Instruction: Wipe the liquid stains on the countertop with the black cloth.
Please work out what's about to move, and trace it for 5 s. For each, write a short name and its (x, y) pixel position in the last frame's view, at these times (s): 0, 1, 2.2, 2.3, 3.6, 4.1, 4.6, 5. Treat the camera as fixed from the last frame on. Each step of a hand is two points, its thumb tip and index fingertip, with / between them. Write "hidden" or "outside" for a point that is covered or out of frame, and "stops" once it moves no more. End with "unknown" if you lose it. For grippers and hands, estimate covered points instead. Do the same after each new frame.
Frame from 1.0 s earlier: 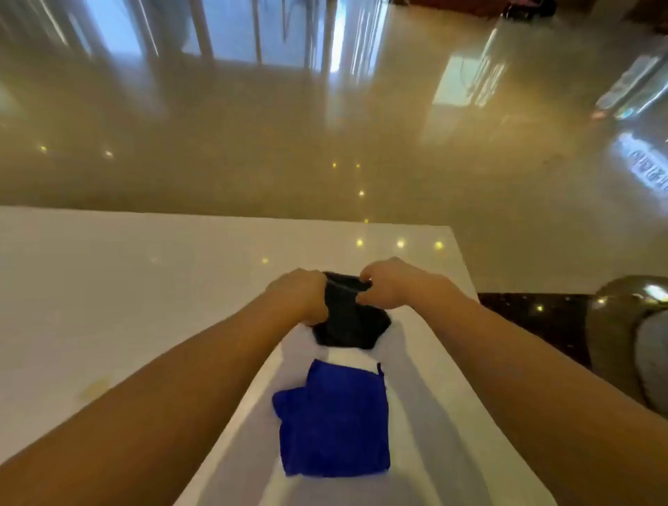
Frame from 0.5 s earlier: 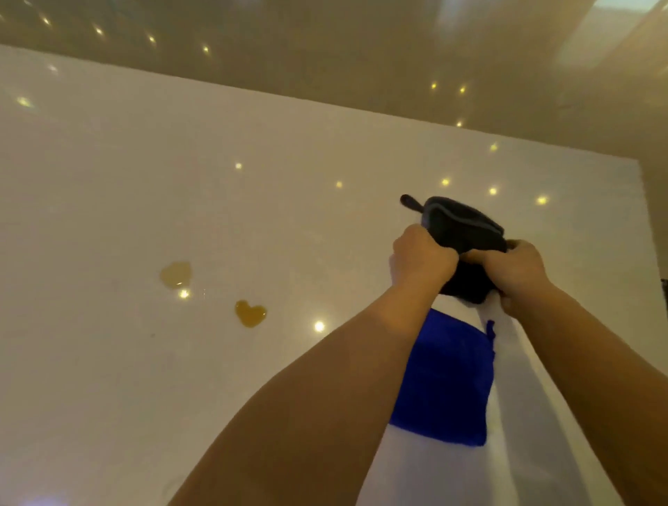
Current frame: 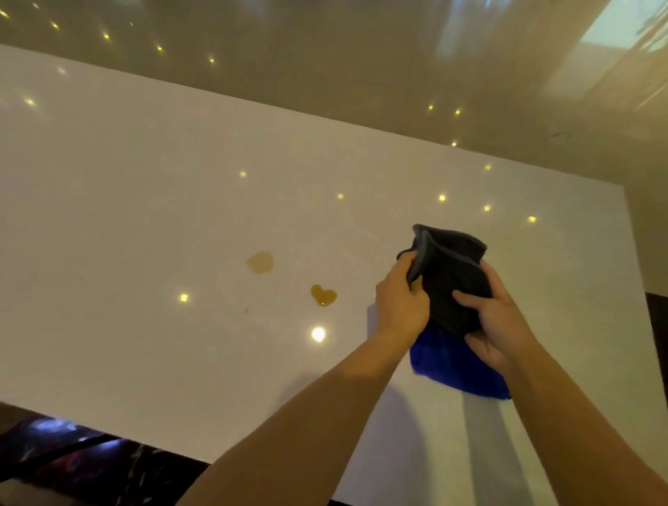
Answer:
black cloth: (449, 280) (291, 220) (255, 317) (257, 339) (369, 306) (382, 270) (315, 331) (329, 332)
left hand: (420, 273)/(427, 255) (188, 270)/(172, 240) (196, 271)/(178, 249) (211, 267)/(191, 246) (262, 282)/(234, 255) (261, 283)/(234, 255) (254, 274)/(236, 257) (305, 327)/(309, 322)
right hand: (452, 294)/(460, 257) (248, 220)/(268, 195) (213, 321)/(229, 289) (214, 345)/(229, 308) (328, 297)/(347, 269) (343, 269)/(353, 240) (303, 331)/(338, 296) (332, 329)/(340, 324)

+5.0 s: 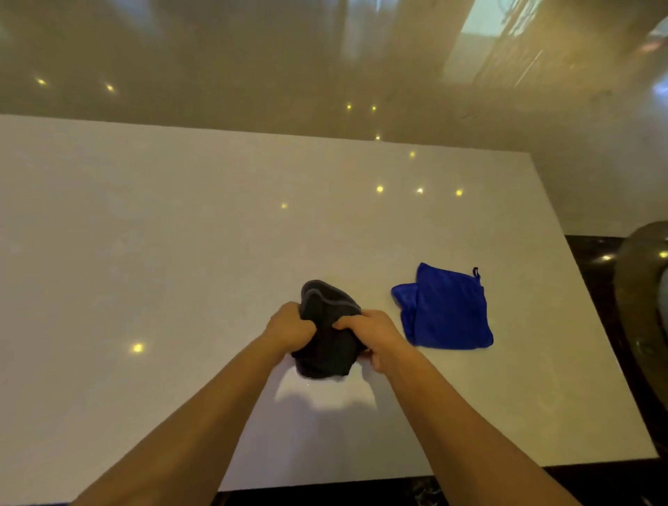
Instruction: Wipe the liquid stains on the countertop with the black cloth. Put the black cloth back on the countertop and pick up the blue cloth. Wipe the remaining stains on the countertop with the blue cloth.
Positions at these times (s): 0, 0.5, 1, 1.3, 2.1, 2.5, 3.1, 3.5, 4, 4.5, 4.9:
black cloth: (328, 331) (429, 216) stops
blue cloth: (446, 309) (446, 309) (453, 309) (406, 305) (344, 353) (314, 317) (251, 236) (256, 258) (334, 335) (225, 221) (304, 380)
left hand: (308, 331)/(310, 326) (416, 208)/(410, 193) (443, 310)/(427, 300) (397, 310)/(386, 286) (234, 332)/(185, 327) (236, 332)/(187, 327) (234, 335)/(186, 330) (234, 336)/(185, 328) (233, 334)/(182, 327) (234, 333)/(187, 329) (228, 333)/(192, 327)
right hand: (335, 326)/(339, 320) (459, 204)/(455, 200) (456, 310)/(460, 294) (424, 298)/(419, 284) (349, 393)/(310, 376) (283, 351)/(276, 310) (216, 257)/(219, 224) (261, 296)/(229, 282) (306, 382)/(297, 338) (192, 245)/(198, 214) (249, 406)/(266, 356)

